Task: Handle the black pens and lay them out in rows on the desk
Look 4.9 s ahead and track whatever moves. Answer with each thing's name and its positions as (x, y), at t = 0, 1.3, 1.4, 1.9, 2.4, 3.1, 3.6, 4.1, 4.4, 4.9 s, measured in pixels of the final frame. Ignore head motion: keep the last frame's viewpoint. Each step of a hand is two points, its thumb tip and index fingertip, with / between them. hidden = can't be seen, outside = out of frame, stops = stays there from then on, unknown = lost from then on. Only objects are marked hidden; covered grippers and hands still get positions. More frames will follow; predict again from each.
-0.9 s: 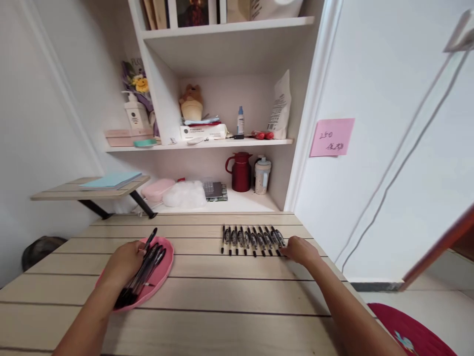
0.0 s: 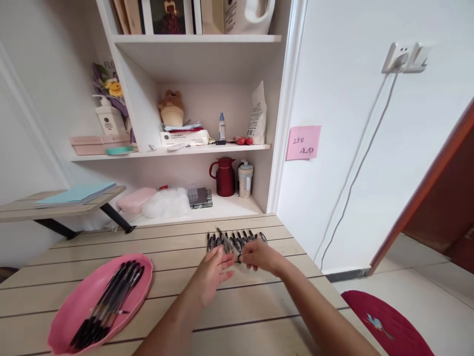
black gel pen: (229, 246) (241, 257) stops
left hand: (221, 249)/(224, 248) (244, 266)/(246, 276) stops
right hand: (242, 262)/(247, 265) (253, 233)/(253, 234) (249, 234)/(250, 235) (249, 233)/(250, 235) (246, 239)/(248, 242) (245, 242)/(249, 245) (243, 239)/(251, 245) (244, 241)/(246, 243) (245, 239)/(247, 244) (245, 239)/(252, 244)

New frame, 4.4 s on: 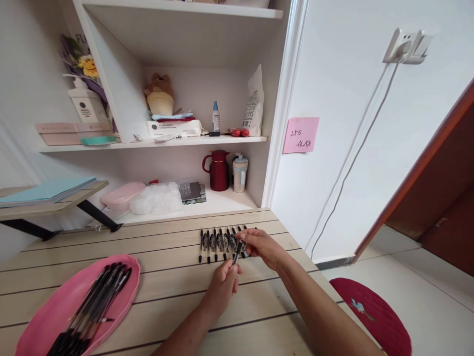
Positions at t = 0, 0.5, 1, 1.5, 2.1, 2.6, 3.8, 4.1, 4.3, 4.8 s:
clear pen cap with black clip: hidden hidden hidden hidden hidden (257, 236) (247, 226) (243, 234) (241, 238) (239, 241)
right hand: (240, 237)/(242, 242) (240, 237)/(247, 242) (239, 239)/(242, 243) (240, 237)/(244, 243) (239, 242)/(244, 245) (263, 239)/(258, 241) (245, 228)/(246, 224) (238, 237)/(242, 233) (235, 241)/(238, 238) (235, 245)/(237, 241)

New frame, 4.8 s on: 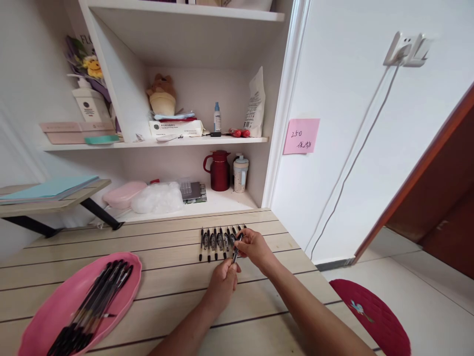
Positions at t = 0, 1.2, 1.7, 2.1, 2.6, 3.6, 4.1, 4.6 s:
black gel pen: (234, 257) (108, 259) (93, 288) hidden hidden hidden hidden hidden
black gel pen: hidden (254, 243) (251, 237) (219, 260) (225, 260) (237, 257) stops
clear pen cap with black clip: (239, 240) (118, 243) hidden hidden hidden hidden hidden hidden
left hand: (237, 266)/(239, 273) (107, 268)/(109, 271) (96, 291)/(94, 297) (218, 256)/(221, 256) (229, 258)/(230, 263) (238, 266)/(240, 269) stops
right hand: (234, 244)/(237, 240) (257, 252)/(261, 256) (258, 249)/(263, 257) (223, 273)/(229, 284) (259, 242)/(261, 240) (241, 234)/(243, 236) (243, 233)/(246, 236) (243, 235)/(247, 239)

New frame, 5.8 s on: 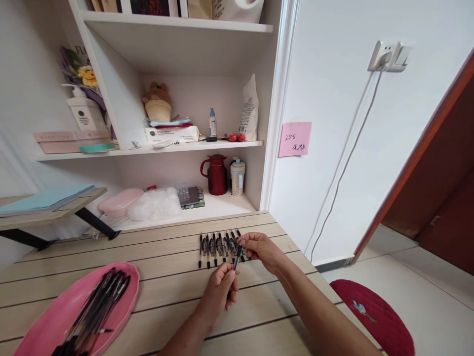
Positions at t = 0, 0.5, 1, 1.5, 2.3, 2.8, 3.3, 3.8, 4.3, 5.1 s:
clear pen cap with black clip: hidden hidden hidden hidden hidden (252, 239) (257, 234) (249, 229) (241, 244) (238, 239)
left hand: (237, 272)/(238, 274) (238, 272)/(238, 274) (239, 273)/(238, 275) (239, 273)/(238, 274) (238, 272)/(239, 273) (238, 272)/(239, 273) (238, 272)/(239, 274) (240, 273)/(240, 275) (239, 274)/(240, 275) (234, 266)/(233, 264)
right hand: (240, 242)/(242, 245) (239, 244)/(239, 245) (238, 245)/(244, 247) (238, 245)/(244, 246) (238, 244)/(242, 247) (262, 240)/(255, 240) (260, 241)/(258, 237) (249, 229)/(249, 223) (237, 247)/(238, 242) (258, 231)/(258, 239)

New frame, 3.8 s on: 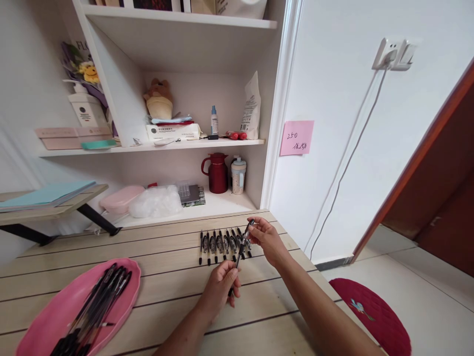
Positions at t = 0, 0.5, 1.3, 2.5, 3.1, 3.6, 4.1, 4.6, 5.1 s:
black gel pen: (237, 265) (236, 264) (234, 255) (85, 302) hidden hidden hidden hidden hidden
black gel pen: hidden hidden hidden (244, 245) (245, 244) (208, 255) (216, 253) (218, 253) (221, 250)
clear pen cap with black clip: (250, 226) (241, 241) (238, 237) hidden hidden hidden hidden hidden hidden
left hand: (240, 270)/(240, 272) (240, 271)/(241, 272) (234, 264)/(233, 262) (72, 311)/(81, 315) (188, 271)/(193, 265) (213, 251)/(214, 254) (220, 257)/(224, 263) (222, 257)/(225, 262) (223, 256)/(227, 259)
right hand: (250, 227)/(249, 221) (238, 244)/(238, 240) (259, 229)/(258, 237) (258, 243)/(259, 250) (252, 252)/(254, 258) (225, 266)/(228, 270) (251, 249)/(252, 242) (247, 242)/(245, 240) (230, 228)/(230, 230)

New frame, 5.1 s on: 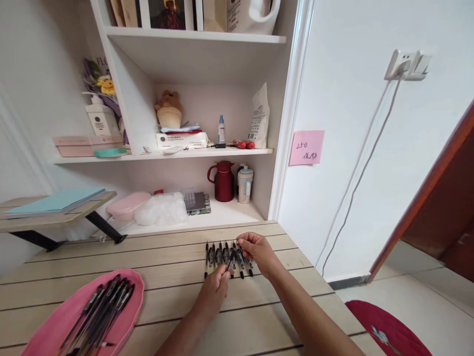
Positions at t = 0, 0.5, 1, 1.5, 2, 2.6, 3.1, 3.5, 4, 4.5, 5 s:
black gel pen: (228, 265) (227, 269) (227, 268) (227, 269) (228, 266) (229, 267) (227, 269) (229, 269) (229, 269) (229, 268) (214, 245)
clear pen cap with black clip: hidden hidden hidden hidden hidden hidden (254, 252) (254, 240) (242, 243) (236, 252) (214, 232)
left hand: (231, 272)/(235, 275) (231, 273)/(236, 276) (230, 273)/(235, 276) (231, 274)/(235, 277) (231, 272)/(234, 268) (231, 273)/(235, 268) (230, 273)/(234, 267) (232, 274)/(235, 270) (231, 275)/(235, 271) (232, 275)/(237, 275) (217, 260)/(221, 255)
right hand: (238, 241)/(239, 243) (234, 247)/(237, 251) (233, 247)/(238, 251) (233, 248)/(235, 249) (236, 246)/(235, 247) (234, 251)/(235, 250) (255, 248)/(256, 245) (252, 242)/(254, 244) (239, 247)/(241, 242) (233, 258)/(234, 256) (244, 239)/(245, 245)

